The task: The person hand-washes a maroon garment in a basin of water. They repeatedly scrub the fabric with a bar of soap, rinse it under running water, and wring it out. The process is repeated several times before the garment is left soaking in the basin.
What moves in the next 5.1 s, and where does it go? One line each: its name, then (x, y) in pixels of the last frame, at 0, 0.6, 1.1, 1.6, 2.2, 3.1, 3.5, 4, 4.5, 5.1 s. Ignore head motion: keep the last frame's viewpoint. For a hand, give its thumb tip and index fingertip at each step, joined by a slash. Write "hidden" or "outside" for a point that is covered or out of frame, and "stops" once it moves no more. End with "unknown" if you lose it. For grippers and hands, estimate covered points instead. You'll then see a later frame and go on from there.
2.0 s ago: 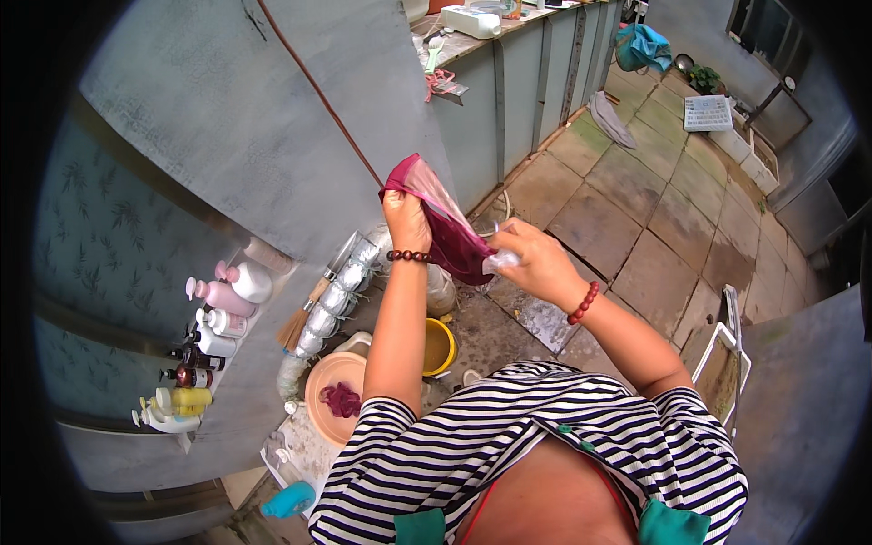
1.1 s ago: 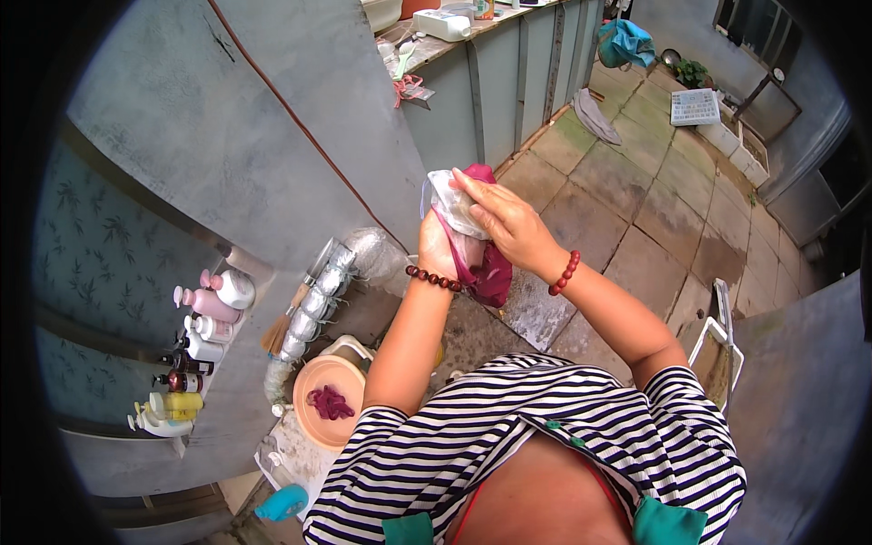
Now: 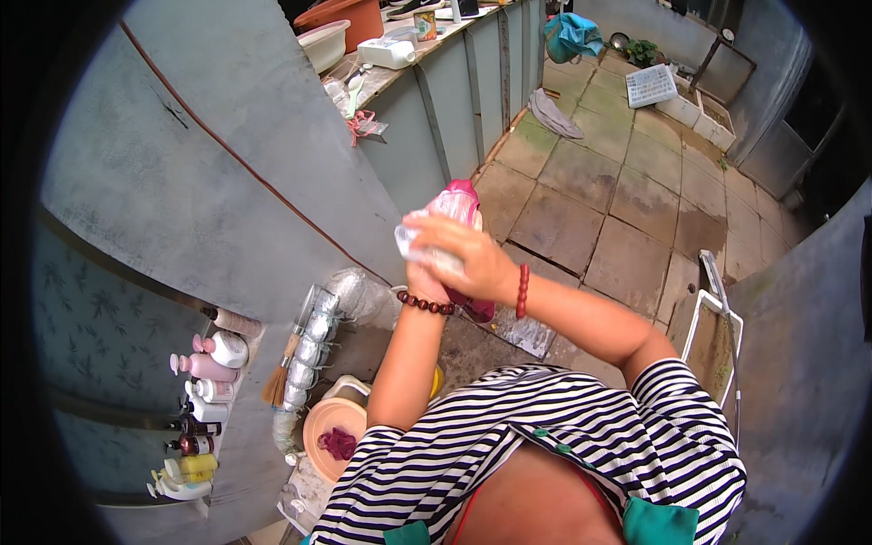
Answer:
maroon underwear: (459, 225) (449, 218) (463, 266) (468, 204) (473, 260) (456, 215) (465, 281) (459, 277) (462, 224) (459, 237)
soap bar in white mesh bag: (425, 247) (424, 253) (444, 205) (446, 226) (454, 198) (424, 248) (427, 231) (435, 223) (422, 257) (432, 250)
left hand: (418, 219)/(439, 193) (415, 222)/(436, 201) (435, 203)/(458, 182) (436, 207)/(454, 182) (445, 205)/(466, 184) (408, 234)/(433, 205) (423, 217)/(442, 195) (425, 220)/(446, 197) (415, 243)/(429, 215) (419, 245)/(440, 218)
right hand: (423, 258)/(421, 244) (435, 279)/(421, 267) (435, 189)/(429, 178) (449, 252)/(435, 236) (452, 187)/(443, 173) (420, 257)/(405, 243) (414, 227)/(406, 211) (441, 230)/(429, 213) (415, 267)/(402, 252) (447, 275)/(426, 261)

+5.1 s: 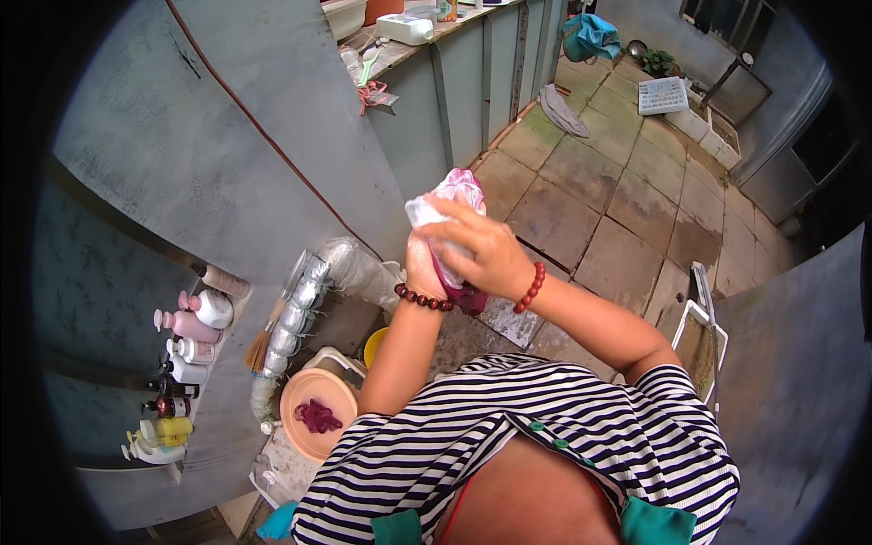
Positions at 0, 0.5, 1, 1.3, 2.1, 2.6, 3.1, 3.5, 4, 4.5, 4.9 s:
maroon underwear: (459, 211) (458, 273) (465, 270) (463, 269) (451, 273) (425, 229) (422, 287) (411, 315) (402, 313) (377, 321) (360, 326)
soap bar in white mesh bag: (432, 219) (428, 221) (447, 208) (440, 206) (427, 218) (383, 276) (370, 238) (355, 258) (372, 275) (339, 289) (315, 297)
left hand: (419, 215)/(442, 190) (425, 208)/(447, 181) (441, 206)/(464, 183) (439, 211)/(465, 188) (421, 214)/(440, 188) (395, 227)/(415, 201) (389, 221)/(409, 194) (372, 233)/(396, 217) (373, 253)/(393, 252) (349, 261)/(366, 264) (329, 268)/(349, 268)
right hand: (444, 246)/(425, 229) (420, 222)/(407, 198) (449, 201)/(440, 178) (443, 204)/(430, 183) (438, 229)/(424, 214) (393, 291)/(377, 281) (380, 226)/(367, 207) (369, 251)/(358, 220) (350, 234)/(356, 244) (328, 199)/(331, 202) (312, 207)/(324, 211)

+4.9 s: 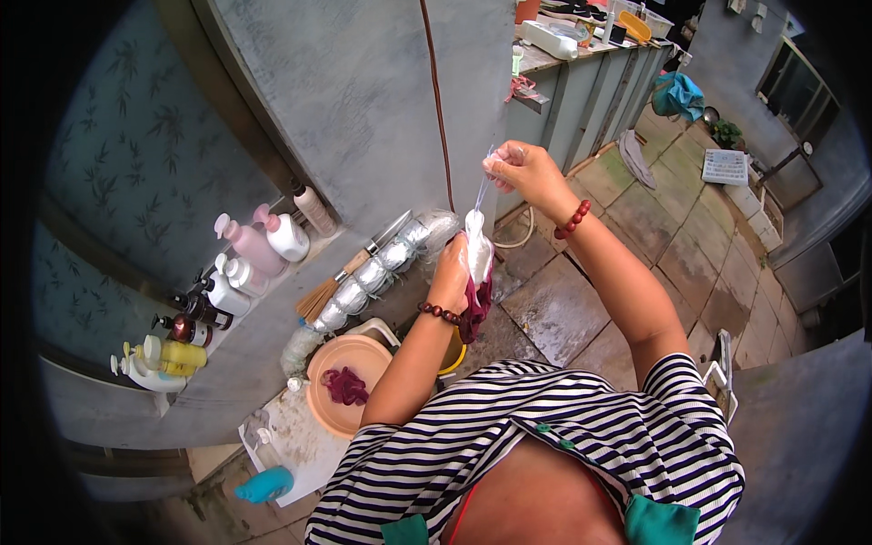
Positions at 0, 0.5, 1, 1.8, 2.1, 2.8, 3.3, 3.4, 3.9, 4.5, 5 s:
maroon underwear: (476, 297) (476, 281) (467, 213) (436, 163) (463, 171) (558, 234) (603, 264) (639, 256) (625, 257) (629, 266) (639, 232)
soap bar in white mesh bag: (477, 248) (483, 218) (560, 1) outside hidden hidden hidden outside stops
left hand: (461, 230)/(482, 237) (451, 222)/(478, 223) (426, 183)/(458, 169) (404, 160)/(415, 133) (461, 158)/(463, 140) (524, 215)/(530, 211) (586, 191)/(595, 203) (592, 188)/(603, 202) (615, 190)/(626, 208) (613, 187)/(623, 202) (622, 171)/(624, 187)
right hand: (485, 162)/(493, 170) (505, 132)/(506, 143) outside outside (474, 121)/(453, 106) (581, 189)/(581, 195) (610, 175)/(611, 174) (598, 200)/(597, 187) (637, 180)/(634, 171) (629, 176)/(628, 168) (654, 178)/(640, 198)

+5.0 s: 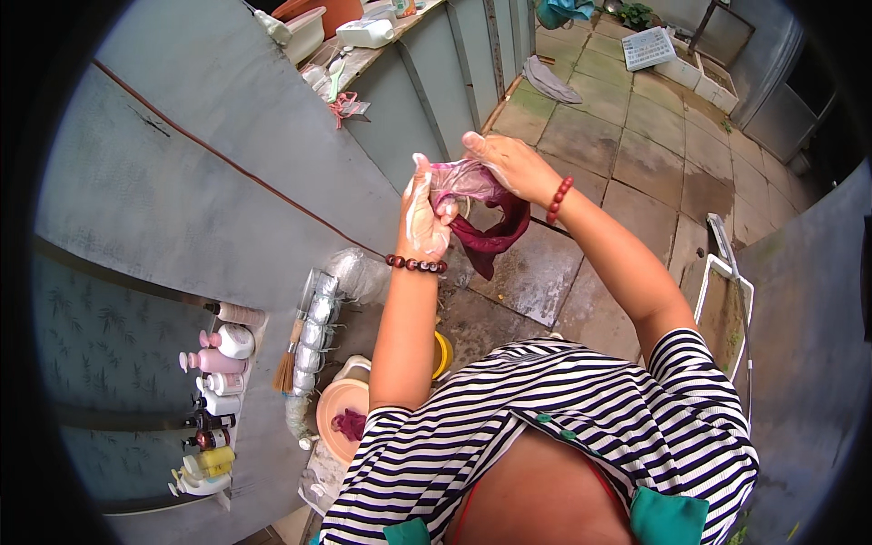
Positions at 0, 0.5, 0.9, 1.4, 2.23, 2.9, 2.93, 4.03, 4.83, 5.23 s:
maroon underwear: (484, 207) (488, 203) (487, 258) (486, 228) (491, 252) (506, 242) (509, 234) (483, 218) (503, 237) (503, 235)
left hand: (425, 157)/(439, 171) (426, 178)/(433, 180) (448, 172)/(466, 182) (434, 159)/(452, 175) (449, 161)/(471, 179) (460, 165)/(478, 182) (459, 162)/(478, 178) (430, 160)/(452, 159) (459, 166)/(478, 175) (459, 154)/(482, 166)
right hand: (467, 141)/(480, 163) (493, 132)/(500, 141) (433, 180)/(458, 187) (446, 146)/(470, 160) (442, 167)/(468, 177) (450, 145)/(474, 153) (454, 141)/(478, 148) (469, 138)/(480, 159) (453, 153)/(483, 170) (463, 139)/(481, 164)

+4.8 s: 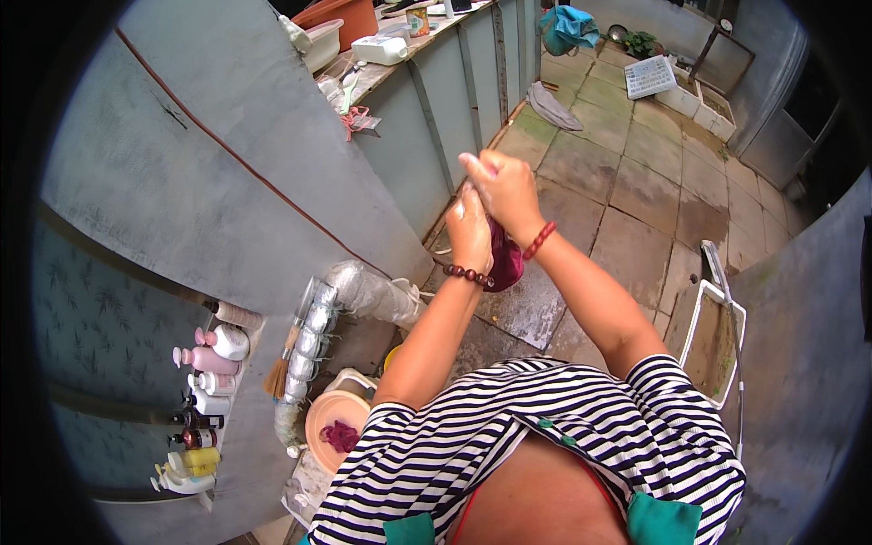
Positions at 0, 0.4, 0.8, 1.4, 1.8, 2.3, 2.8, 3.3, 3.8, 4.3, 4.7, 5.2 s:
maroon underwear: (503, 255) (503, 253) (503, 274) (503, 254) (501, 287) (485, 238) (504, 231) (492, 217) (535, 251) (495, 240) (504, 248) (515, 268)
left hand: (464, 185)/(482, 195) (465, 173)/(486, 186) (462, 181)/(485, 194) (464, 185)/(480, 205) (466, 180)/(482, 198) (454, 183)/(463, 193) (471, 224)/(470, 217) (432, 188)/(459, 182) (451, 185)/(473, 196) (469, 181)/(484, 192) (452, 214)/(441, 190) (466, 203)/(476, 183)
right hand: (460, 172)/(487, 189) (470, 159)/(485, 184) (458, 178)/(480, 195) (468, 180)/(487, 199) (463, 192)/(483, 208) (492, 181)/(487, 196) (496, 168)/(495, 180) (522, 163)/(516, 175) (446, 207)/(464, 218) (471, 166)/(488, 181) (502, 179)/(504, 161) (468, 192)/(470, 161)

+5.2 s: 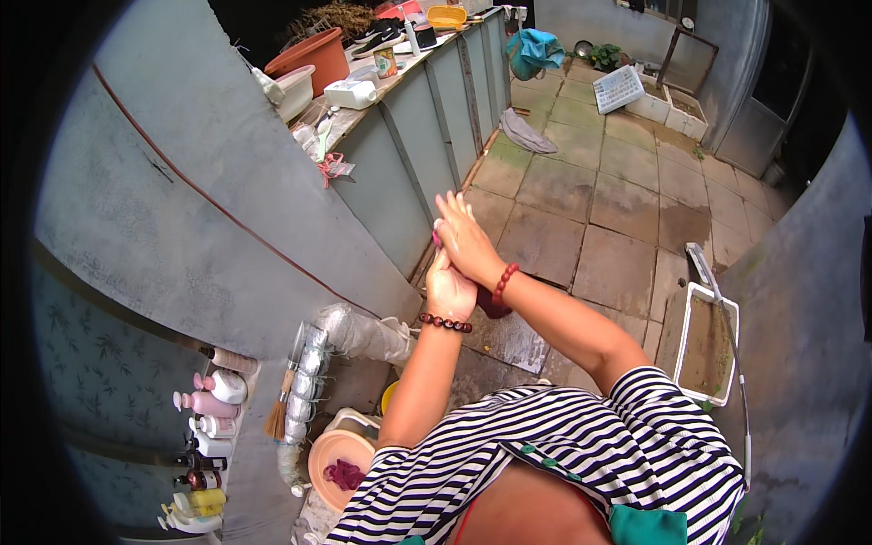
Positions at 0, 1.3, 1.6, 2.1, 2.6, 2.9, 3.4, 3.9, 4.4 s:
maroon underwear: (490, 300) (475, 298) (472, 313) (475, 290) (475, 298) (490, 286) (490, 296) (459, 283) (472, 259)
left hand: (438, 243)/(446, 221) (440, 221)/(439, 199) (431, 229)/(435, 207) (424, 222)/(456, 211) (415, 223)/(454, 223) (471, 231)/(482, 251) (453, 231)/(476, 237) (445, 235)/(446, 237) (443, 227)/(449, 230)
right hand: (438, 232)/(438, 201) (439, 210)/(436, 186) (424, 224)/(425, 196) (456, 183)/(449, 211) (440, 231)/(432, 222) (471, 165)/(463, 202) (447, 200)/(434, 214) (451, 224)/(449, 226) (458, 222)/(455, 226)

